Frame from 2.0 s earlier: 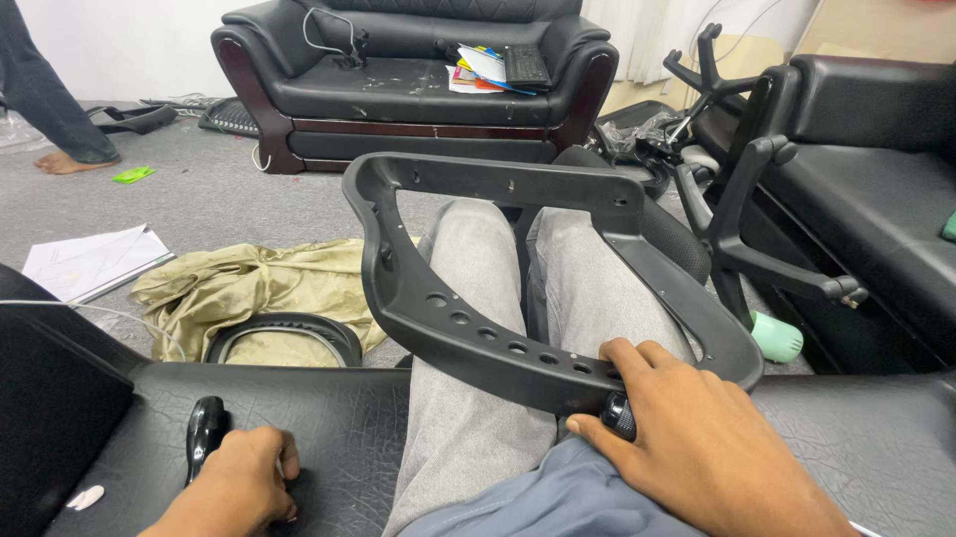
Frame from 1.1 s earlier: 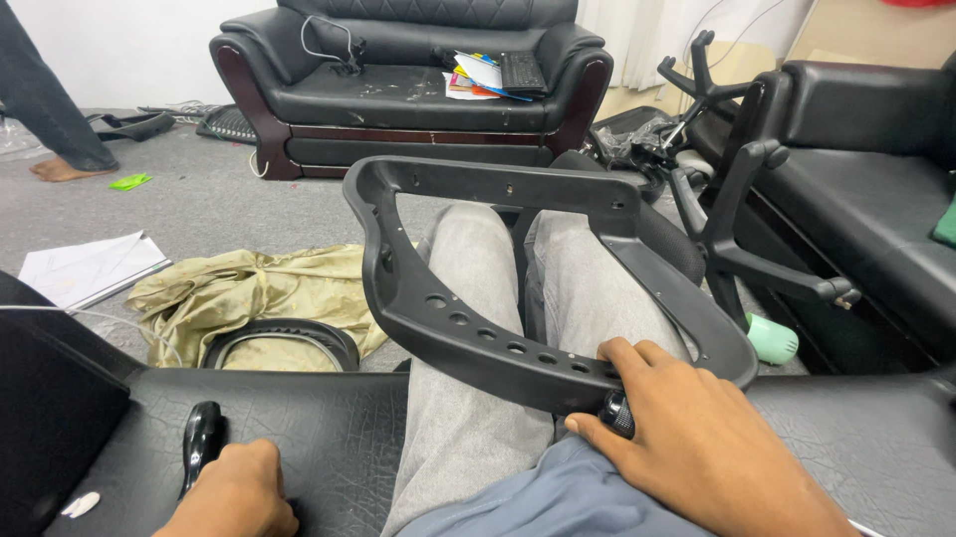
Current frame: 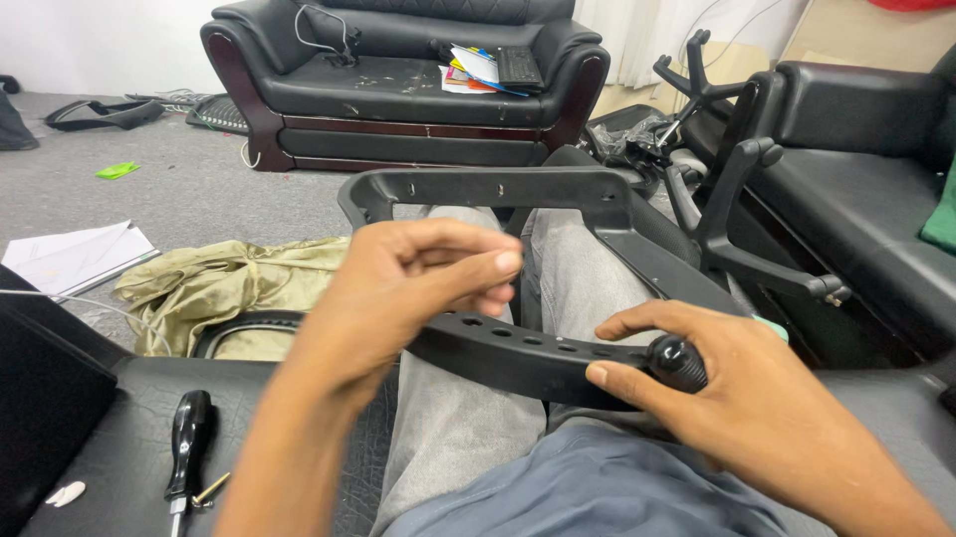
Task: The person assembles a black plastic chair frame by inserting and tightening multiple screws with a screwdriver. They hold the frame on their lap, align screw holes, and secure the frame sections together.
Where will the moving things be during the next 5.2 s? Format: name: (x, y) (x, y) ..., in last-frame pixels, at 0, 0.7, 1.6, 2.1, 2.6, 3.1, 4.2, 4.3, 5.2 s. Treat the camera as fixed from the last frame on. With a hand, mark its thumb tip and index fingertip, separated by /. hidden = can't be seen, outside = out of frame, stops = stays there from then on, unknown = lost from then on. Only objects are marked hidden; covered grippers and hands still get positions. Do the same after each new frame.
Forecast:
black plastic chair frame: (515, 355) (473, 350) (488, 357) (562, 370) (528, 357) (529, 365) (527, 386) (534, 389) (518, 376)
black-handled screwdriver: (677, 364) (769, 310) (761, 354) (779, 360) (783, 314) (743, 301) (747, 384) (739, 389) (778, 370)
small silver screw: hidden (661, 274) (667, 328) (688, 333) (701, 312) (681, 326) (666, 399) (662, 401) (685, 370)
left hand: (505, 265)/(514, 257) (654, 264)/(661, 294) (630, 343)/(664, 324) (544, 320)/(542, 308) (575, 344)/(610, 418) (511, 327)/(548, 371) (517, 364)/(496, 332) (523, 363)/(499, 321) (503, 349)/(490, 330)
right hand: (611, 378)/(624, 352) (673, 290)/(677, 269) (685, 330)/(692, 322) (704, 338)/(701, 339) (712, 320)/(714, 305) (680, 330)/(681, 311) (677, 409)/(676, 397) (673, 413)/(672, 398) (700, 374)/(708, 368)

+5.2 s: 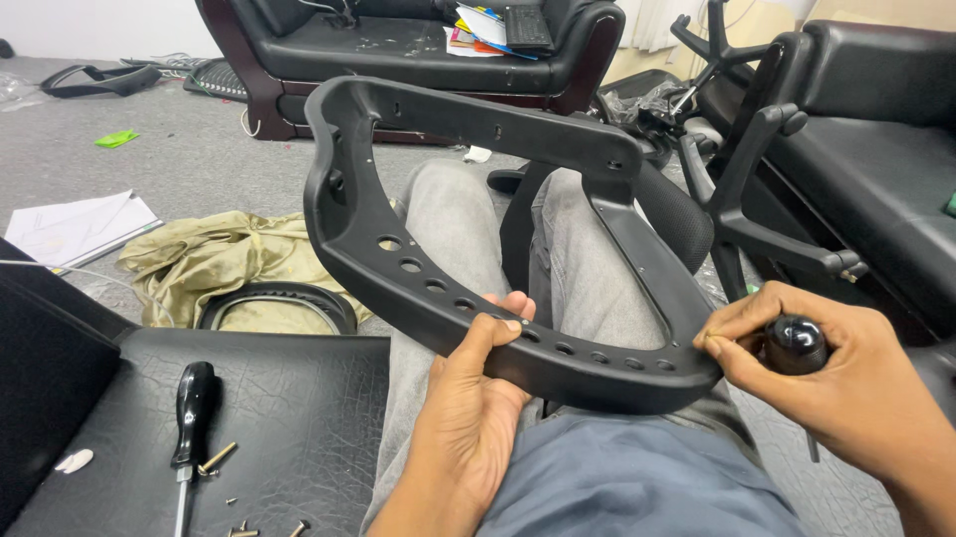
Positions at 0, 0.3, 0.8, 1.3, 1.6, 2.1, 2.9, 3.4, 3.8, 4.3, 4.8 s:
black plastic chair frame: (526, 351) (523, 346) (525, 340) (531, 276) (529, 258) (515, 208) (564, 268) (559, 274) (567, 281) (537, 253) (463, 252)
black-handled screwdriver: (796, 348) (804, 324) (797, 315) (750, 290) (722, 262) (689, 232) (679, 229) (666, 238) (671, 252) (648, 248) (658, 272)
left hand: (512, 323)/(497, 304) (495, 314)/(489, 299) (495, 310)/(487, 299) (493, 236)/(504, 254) (484, 192)/(500, 214) (492, 170)/(503, 200) (445, 333)/(446, 318) (464, 268)/(469, 272) (457, 265)/(460, 275) (429, 231)/(434, 240) (265, 122)/(277, 125)
right hand: (714, 350)/(722, 344) (719, 325)/(714, 309) (711, 337)/(705, 309) (672, 342)/(670, 261) (653, 309)/(650, 238) (617, 274)/(625, 234) (625, 266)/(634, 240) (610, 272)/(629, 252) (617, 277)/(651, 260) (588, 279)/(626, 235) (589, 317)/(614, 272)

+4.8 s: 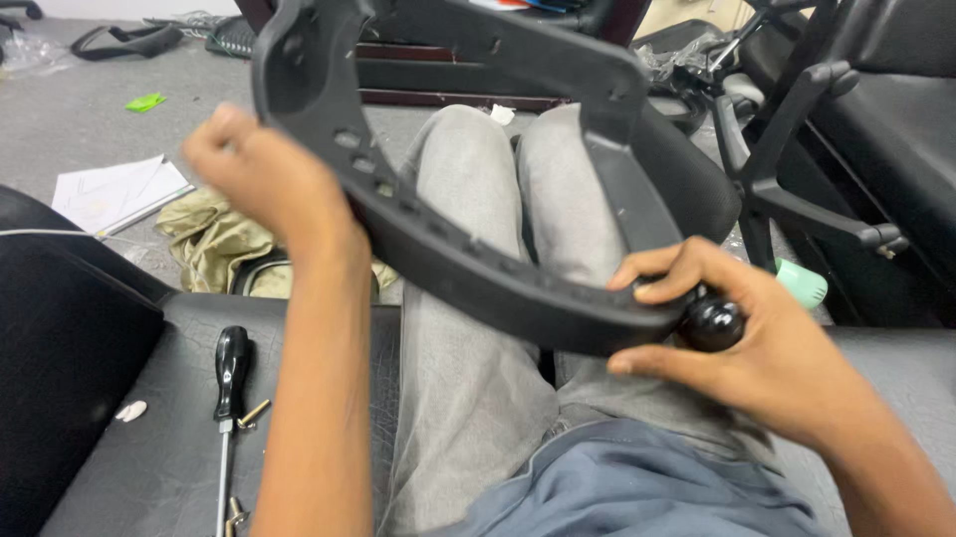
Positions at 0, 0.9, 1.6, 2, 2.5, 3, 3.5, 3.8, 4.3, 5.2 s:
black plastic chair frame: (478, 280) (390, 370) (403, 386) (442, 391) (468, 393) (504, 408) stops
black-handled screwdriver: (714, 324) (747, 332) (727, 347) (739, 346) (769, 355) (828, 358) (848, 385) (817, 350) (788, 343) (793, 363)
small silver screw: hidden (618, 313) (622, 326) (640, 323) (673, 334) (712, 330) (716, 351) (691, 349) (680, 356) (685, 354)
left hand: (240, 125)/(256, 125) (611, 311)/(612, 302) (614, 321)/(607, 319) (337, 270)/(164, 278) (298, 292)/(296, 255) (322, 316)/(299, 264) (318, 322)/(290, 282) (319, 324)/(291, 288) (318, 328)/(294, 292) (322, 326)/(295, 296)
right hand: (626, 370)/(659, 318) (638, 329)/(633, 292) (632, 332)/(628, 308) (663, 341)/(654, 316) (686, 349)/(690, 330) (729, 343)/(719, 324) (737, 370)/(731, 349) (715, 359)/(717, 347) (685, 365)/(684, 356) (695, 366)/(695, 357)

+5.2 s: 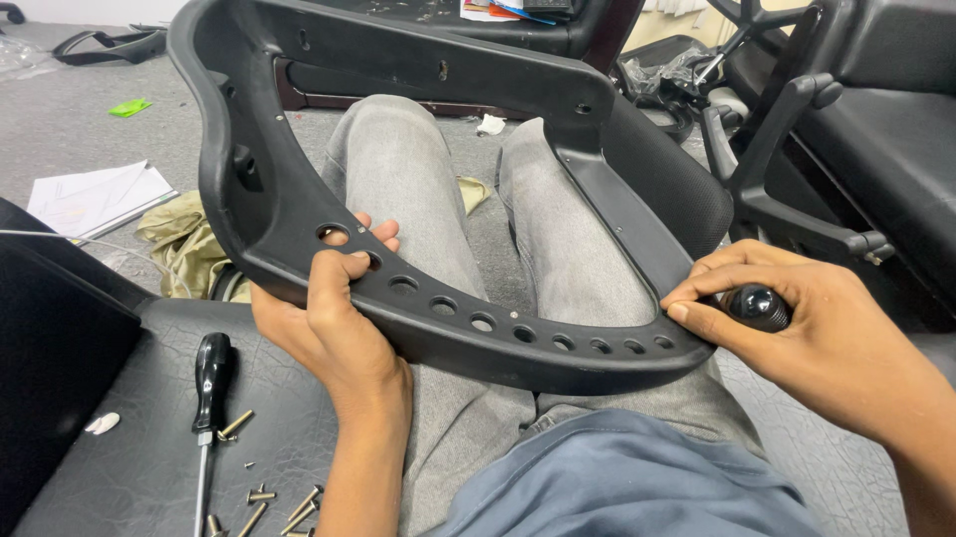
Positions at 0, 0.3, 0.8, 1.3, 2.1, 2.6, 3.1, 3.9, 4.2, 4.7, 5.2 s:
black plastic chair frame: (502, 343) (501, 342) (501, 341) (500, 342) (500, 341) (504, 349) (504, 351) (505, 352) (505, 351) (502, 340) (499, 317)
black-handled screwdriver: (757, 309) (755, 319) (761, 324) (762, 327) (839, 291) (860, 174) (823, 191) (817, 189) (825, 170) (765, 145) (765, 178)
left hand: (347, 260)/(324, 236) (346, 259)/(321, 234) (345, 261)/(331, 235) (344, 261)/(322, 233) (343, 259)/(329, 235) (347, 264)/(325, 233) (346, 266)/(330, 237) (348, 267)/(326, 241) (351, 269)/(331, 234) (357, 261)/(344, 230) (367, 215)/(344, 177)
right hand: (673, 317)/(674, 313) (677, 315)/(675, 305) (699, 325)/(672, 286) (702, 335)/(680, 313) (786, 273)/(801, 232) (898, 108)/(845, 90) (925, 70)/(839, 103) (829, 75)/(772, 91) (943, 54)/(876, 56) (768, 4)/outside (864, 70)/(807, 34)

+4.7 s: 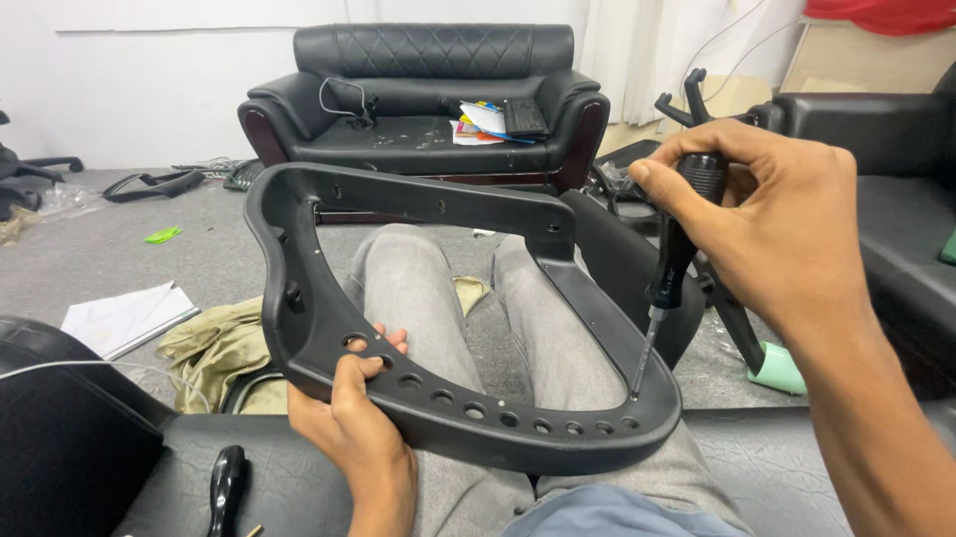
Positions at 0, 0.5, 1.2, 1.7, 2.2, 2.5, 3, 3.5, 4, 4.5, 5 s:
black plastic chair frame: (490, 427) (489, 405) (513, 436) (498, 430) (482, 424) (498, 432) (473, 429) stops
black-handled screwdriver: (674, 257) (674, 283) (749, 320) (719, 325) (644, 305) (615, 299) (614, 275) (605, 288) (602, 290) (587, 292) (604, 296)
small silver screw: (633, 395) (626, 396) (655, 422) (631, 417) (607, 406) (609, 410) (609, 405) (609, 400) (603, 394) (597, 394) (598, 401)
left hand: (366, 365)/(355, 338) (374, 325)/(355, 294) (402, 366)/(391, 340) (393, 354)/(376, 327) (390, 371)/(386, 359) (408, 376)/(355, 390) (642, 257)/(606, 244) (586, 243)/(630, 271) (607, 276)/(602, 271) (591, 279)/(581, 264) (596, 269)/(624, 275)
right hand: (651, 167)/(657, 152) (718, 210)/(680, 184) (752, 243)/(757, 246) (768, 294)/(739, 246) (638, 230)/(669, 251) (598, 212)/(583, 227) (603, 226)/(594, 217) (606, 212)/(580, 209) (565, 215)/(593, 202) (569, 224)/(577, 204) (593, 208)/(565, 219)

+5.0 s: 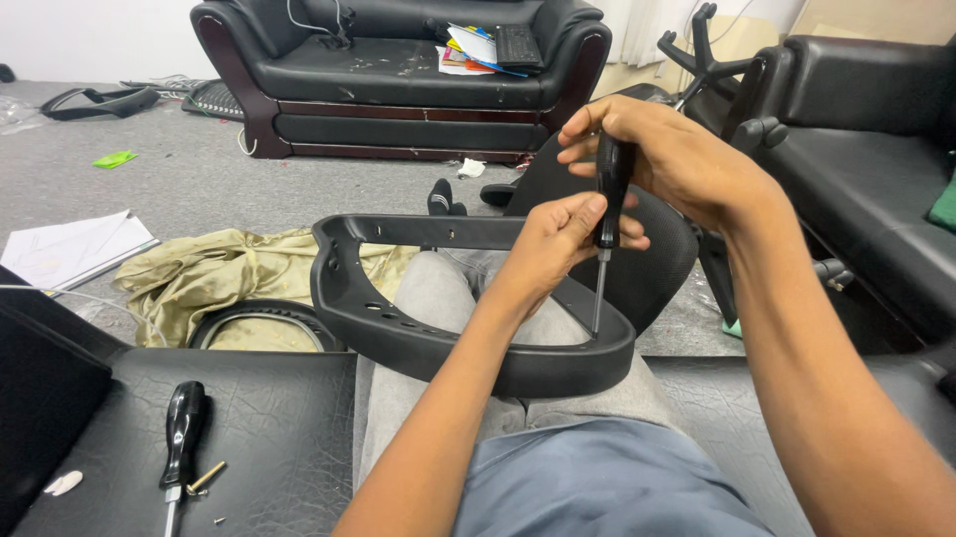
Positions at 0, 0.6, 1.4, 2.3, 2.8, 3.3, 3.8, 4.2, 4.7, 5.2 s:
black plastic chair frame: (441, 355) (480, 349) (423, 233) (431, 218) (434, 221) (432, 224) (428, 221) (427, 229) (436, 232) (441, 237)
black-handled screwdriver: (608, 224) (676, 218) (647, 371) (614, 367) (607, 343) (604, 339) (607, 340) (609, 352) (604, 317) (607, 326)
small silver screw: (595, 334) (597, 324) hidden (501, 329) (504, 335) stops
left hand: (601, 195)/(630, 204) (384, 300)/(367, 296) (472, 262)/(448, 245) (458, 261)/(449, 243) (460, 263)/(450, 241) (462, 265)/(449, 242) (458, 262)/(448, 245) (459, 265)/(447, 246) (466, 271)/(458, 245) (468, 274)/(462, 248)
right hand: (607, 119)/(573, 133) (692, 155)/(687, 151) (670, 386)/(655, 359) (633, 400)/(611, 357) (623, 373)/(606, 318) (654, 307)/(652, 321) (645, 355)/(646, 340) (670, 333)/(663, 331) (644, 282)/(651, 314) (649, 293)/(676, 339)

